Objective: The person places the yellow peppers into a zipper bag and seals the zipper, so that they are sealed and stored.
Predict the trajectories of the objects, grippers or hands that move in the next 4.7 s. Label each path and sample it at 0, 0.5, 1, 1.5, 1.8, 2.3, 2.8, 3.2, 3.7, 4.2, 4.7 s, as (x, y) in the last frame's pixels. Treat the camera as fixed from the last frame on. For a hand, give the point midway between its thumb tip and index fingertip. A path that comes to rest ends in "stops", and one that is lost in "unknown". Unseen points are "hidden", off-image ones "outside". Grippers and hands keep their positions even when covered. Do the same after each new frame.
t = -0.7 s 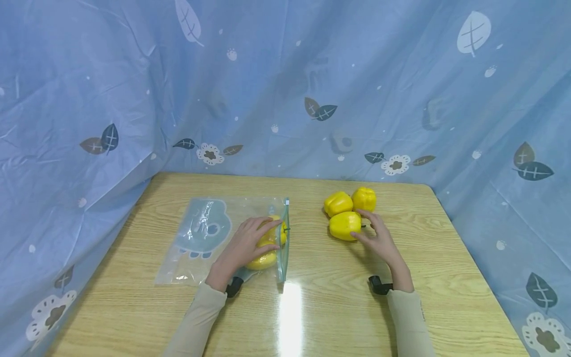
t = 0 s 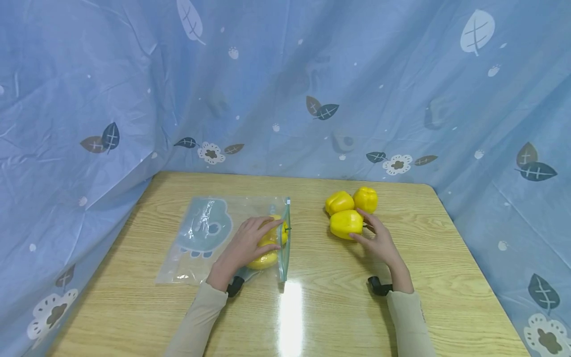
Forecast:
yellow bell pepper: (346, 224) (340, 223) (324, 227) (310, 229) (305, 231) (298, 232) (290, 235) (285, 238) (280, 237) stops
yellow bell pepper: (274, 231) (274, 231) (274, 231) (274, 231) (274, 231) (266, 229) (258, 226) (254, 227) (249, 226) (247, 225) (244, 224)
yellow bell pepper: (261, 257) (261, 257) (261, 257) (261, 257) (261, 257) (261, 257) (261, 257) (257, 260) (250, 260) (246, 259) (243, 258)
right hand: (357, 223) (350, 222) (333, 225) (319, 228) (313, 229) (306, 230) (297, 232) (297, 236) (293, 239) (289, 239) (295, 239)

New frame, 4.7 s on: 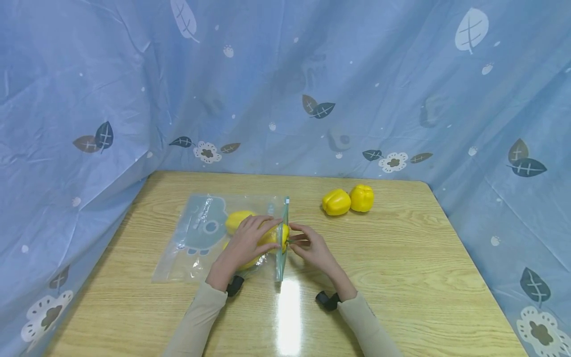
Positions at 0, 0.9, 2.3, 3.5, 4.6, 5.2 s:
yellow bell pepper: (361, 198) (361, 198) (361, 198) (362, 199) (367, 208) (350, 217)
right hand: (292, 237) (288, 238) (333, 211) (359, 191) (372, 202) (359, 215)

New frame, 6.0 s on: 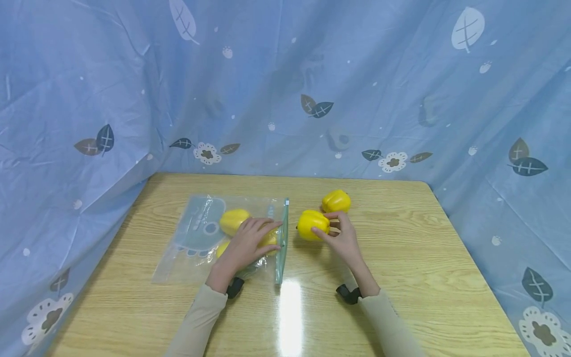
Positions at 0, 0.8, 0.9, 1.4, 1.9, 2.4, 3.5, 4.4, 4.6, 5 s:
yellow bell pepper: (313, 225) (293, 235) (292, 235) (284, 236) (280, 242) (274, 247) (266, 256) stops
yellow bell pepper: (236, 222) (236, 222) (236, 222) (229, 217) (227, 216) (224, 214) stops
yellow bell pepper: (229, 253) (229, 253) (229, 253) (223, 251) (221, 252) (218, 252) stops
right hand: (321, 224) (301, 234) (299, 234) (291, 236) (290, 242) (289, 249) (296, 243) (330, 208) (334, 205) (336, 203)

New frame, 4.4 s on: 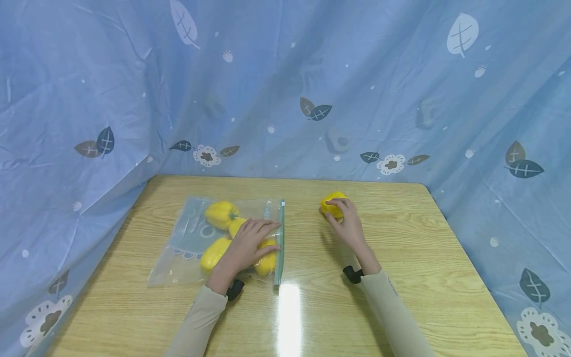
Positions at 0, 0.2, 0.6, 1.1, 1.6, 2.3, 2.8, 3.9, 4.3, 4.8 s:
yellow bell pepper: (335, 205) (334, 206) (335, 206) (335, 206) (332, 207) (316, 214) (300, 221) (289, 225) (286, 225) (279, 230)
right hand: (329, 210) (333, 207) (335, 205) (335, 204) (333, 208) (318, 216) (302, 223) (291, 227) stops

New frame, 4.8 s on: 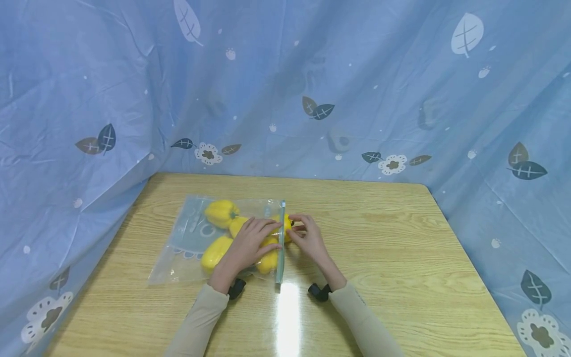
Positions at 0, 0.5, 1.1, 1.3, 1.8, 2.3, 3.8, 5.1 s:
yellow bell pepper: (280, 229) (278, 230) (275, 232) (274, 232) (274, 232) (274, 231) (267, 224) (265, 225)
left hand: (282, 236) (283, 236) (283, 235) (283, 235) (282, 236) (282, 236) (283, 238) (277, 221)
right hand: (289, 226) (293, 229) (292, 232) (290, 234) (289, 236) (289, 233) (283, 224) (287, 213)

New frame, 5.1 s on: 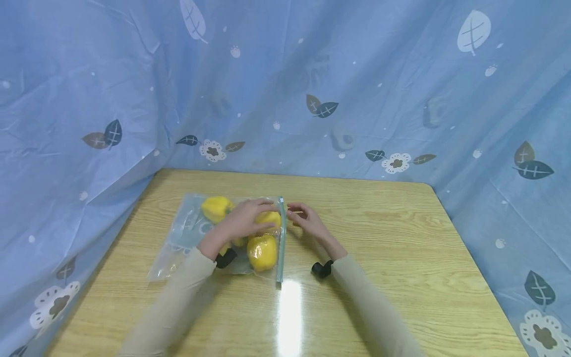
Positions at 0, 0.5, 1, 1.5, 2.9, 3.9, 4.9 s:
clear zipper bag: (222, 238) (221, 238) (222, 237) (222, 236) (225, 235) (227, 233) (232, 231)
left hand: (279, 218) (276, 203) (279, 196) (282, 199) (284, 195) stops
right hand: (289, 210) (287, 203) (284, 201) (282, 200) (284, 209) (285, 215) (285, 206)

